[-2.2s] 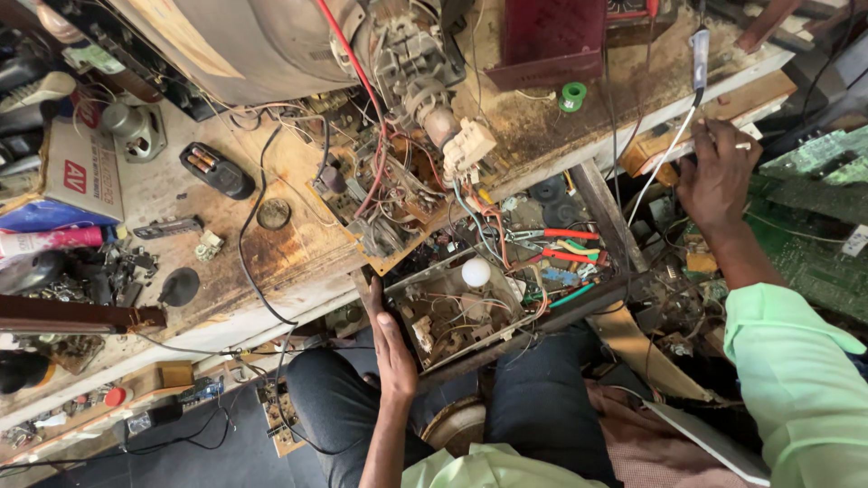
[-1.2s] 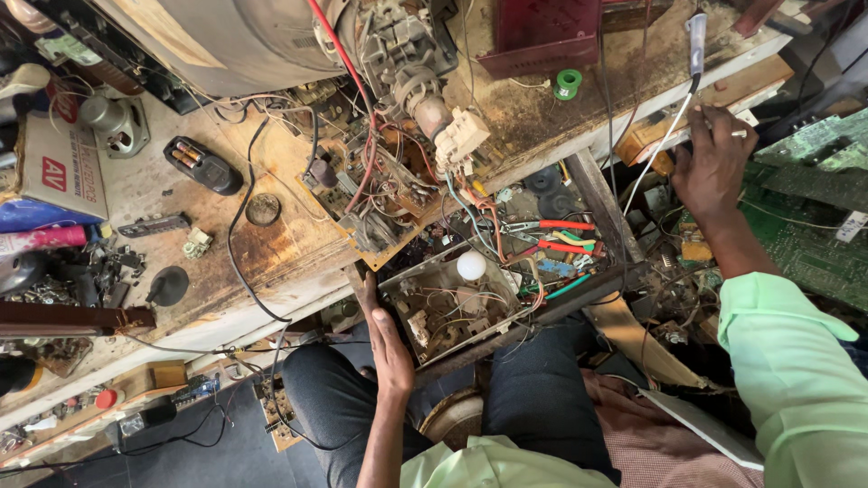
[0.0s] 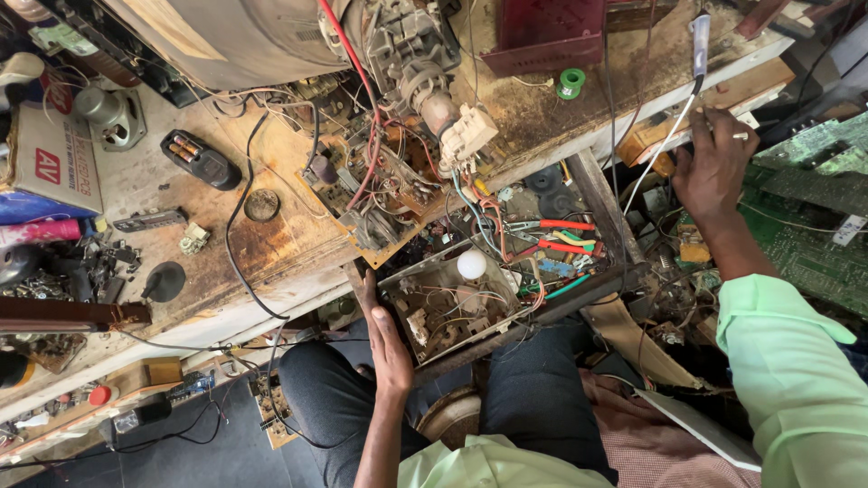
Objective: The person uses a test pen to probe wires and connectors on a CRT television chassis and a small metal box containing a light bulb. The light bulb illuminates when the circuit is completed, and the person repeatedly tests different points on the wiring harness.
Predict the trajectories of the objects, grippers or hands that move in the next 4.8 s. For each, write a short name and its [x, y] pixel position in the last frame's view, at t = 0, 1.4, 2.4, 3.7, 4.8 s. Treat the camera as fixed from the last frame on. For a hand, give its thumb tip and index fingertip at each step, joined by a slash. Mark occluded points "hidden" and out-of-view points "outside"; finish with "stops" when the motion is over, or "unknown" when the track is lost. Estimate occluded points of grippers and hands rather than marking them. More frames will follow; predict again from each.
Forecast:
left hand: [376, 310]/[367, 272] [375, 310]/[367, 274] [378, 296]/[365, 275] [378, 287]/[363, 275] [378, 286]/[364, 272]

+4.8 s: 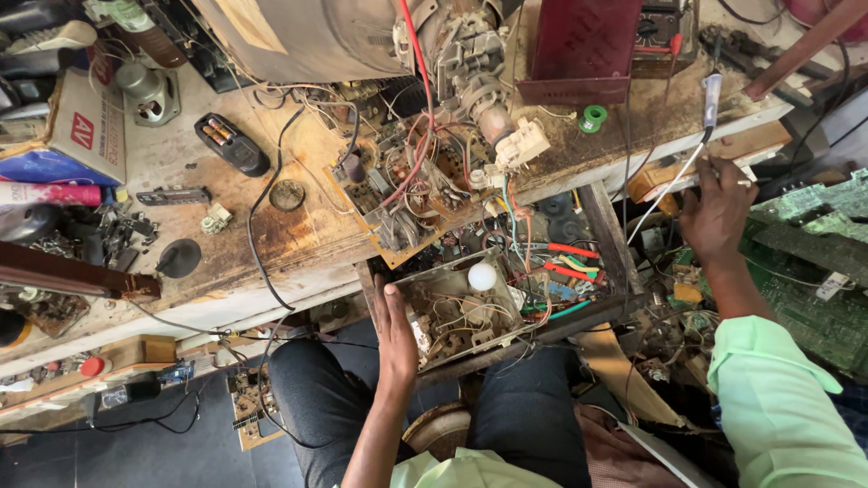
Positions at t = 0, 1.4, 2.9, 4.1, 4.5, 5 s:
test pen with pale lavender handle and white cord: [711, 96] [711, 96] [711, 96] [773, 235] [732, 224] [729, 225]
left hand: [389, 289]/[373, 275] [448, 305]/[424, 268] [470, 275]/[473, 282] [520, 222]/[520, 223] [526, 229]/[522, 232] [527, 231]/[526, 236]
right hand: [686, 194]/[700, 164] [685, 191]/[705, 177] [738, 152]/[737, 128] [850, 248]/[815, 221] [790, 237]/[751, 216] [787, 240]/[744, 214]

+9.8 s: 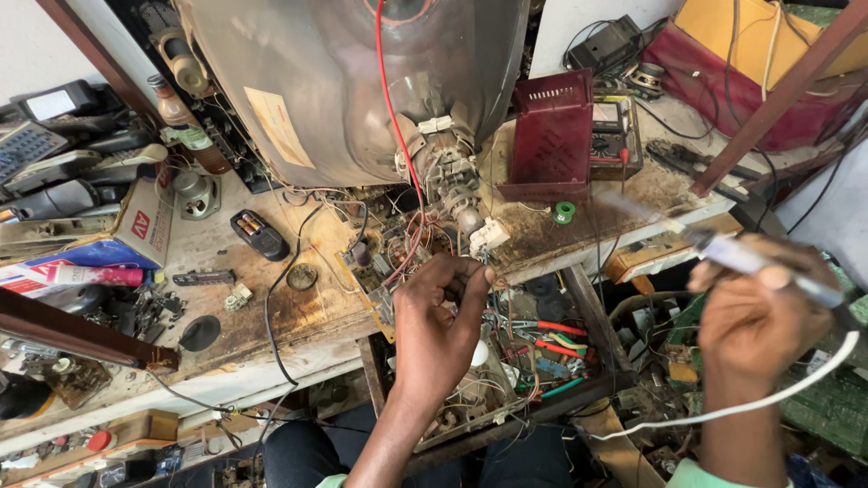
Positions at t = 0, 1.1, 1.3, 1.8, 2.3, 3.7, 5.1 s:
test pen with pale lavender handle and white cord: [735, 256] [653, 199] [658, 200] stops
left hand: [487, 273]/[484, 278] [476, 269]/[471, 275] [479, 269]/[477, 274] [486, 271]/[483, 275] [451, 315]/[451, 316] [318, 437]/[308, 444] [319, 432]/[309, 441]
right hand: [774, 271]/[763, 257] [662, 237]/[658, 186] [668, 240]/[666, 197] [661, 275]/[668, 244] [664, 273]/[669, 248] [656, 275]/[663, 247] [646, 276]/[658, 255]

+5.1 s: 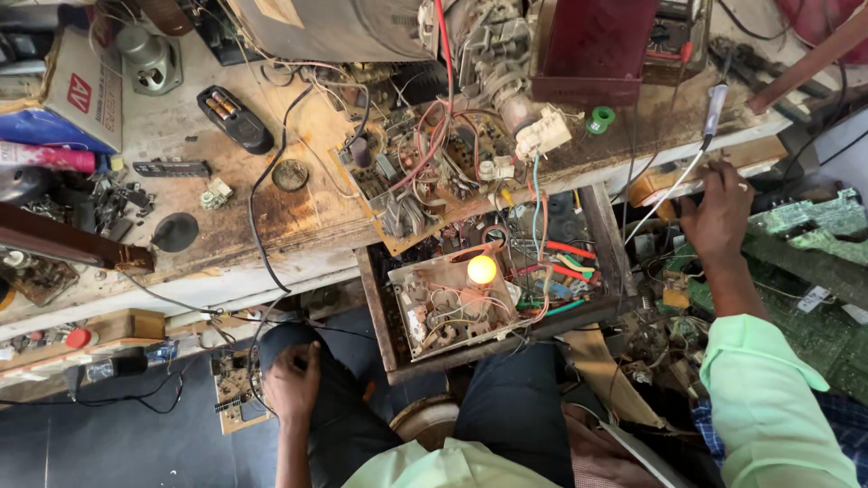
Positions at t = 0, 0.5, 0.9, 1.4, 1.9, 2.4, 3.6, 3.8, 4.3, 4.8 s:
test pen with pale lavender handle and white cord: [715, 107] [715, 107] [715, 107] [715, 107] [715, 107] [715, 107] [715, 107] [742, 110] [836, 180] [739, 191]
left hand: [316, 344]/[307, 351] [315, 343]/[307, 350] [317, 342]/[309, 349] [315, 342]/[307, 349] [315, 341]/[307, 347] [316, 343]/[307, 350] [388, 347]/[383, 342] [493, 281]/[488, 280] [563, 213]/[554, 216] [552, 225]/[554, 224]
right hand: [680, 201]/[702, 178] [679, 199]/[697, 174] [686, 197]/[706, 168] [693, 200]/[706, 171] [694, 196]/[706, 168] [687, 199]/[699, 175] [732, 141]/[719, 115] [752, 143]/[748, 111] outside outside/[846, 201]

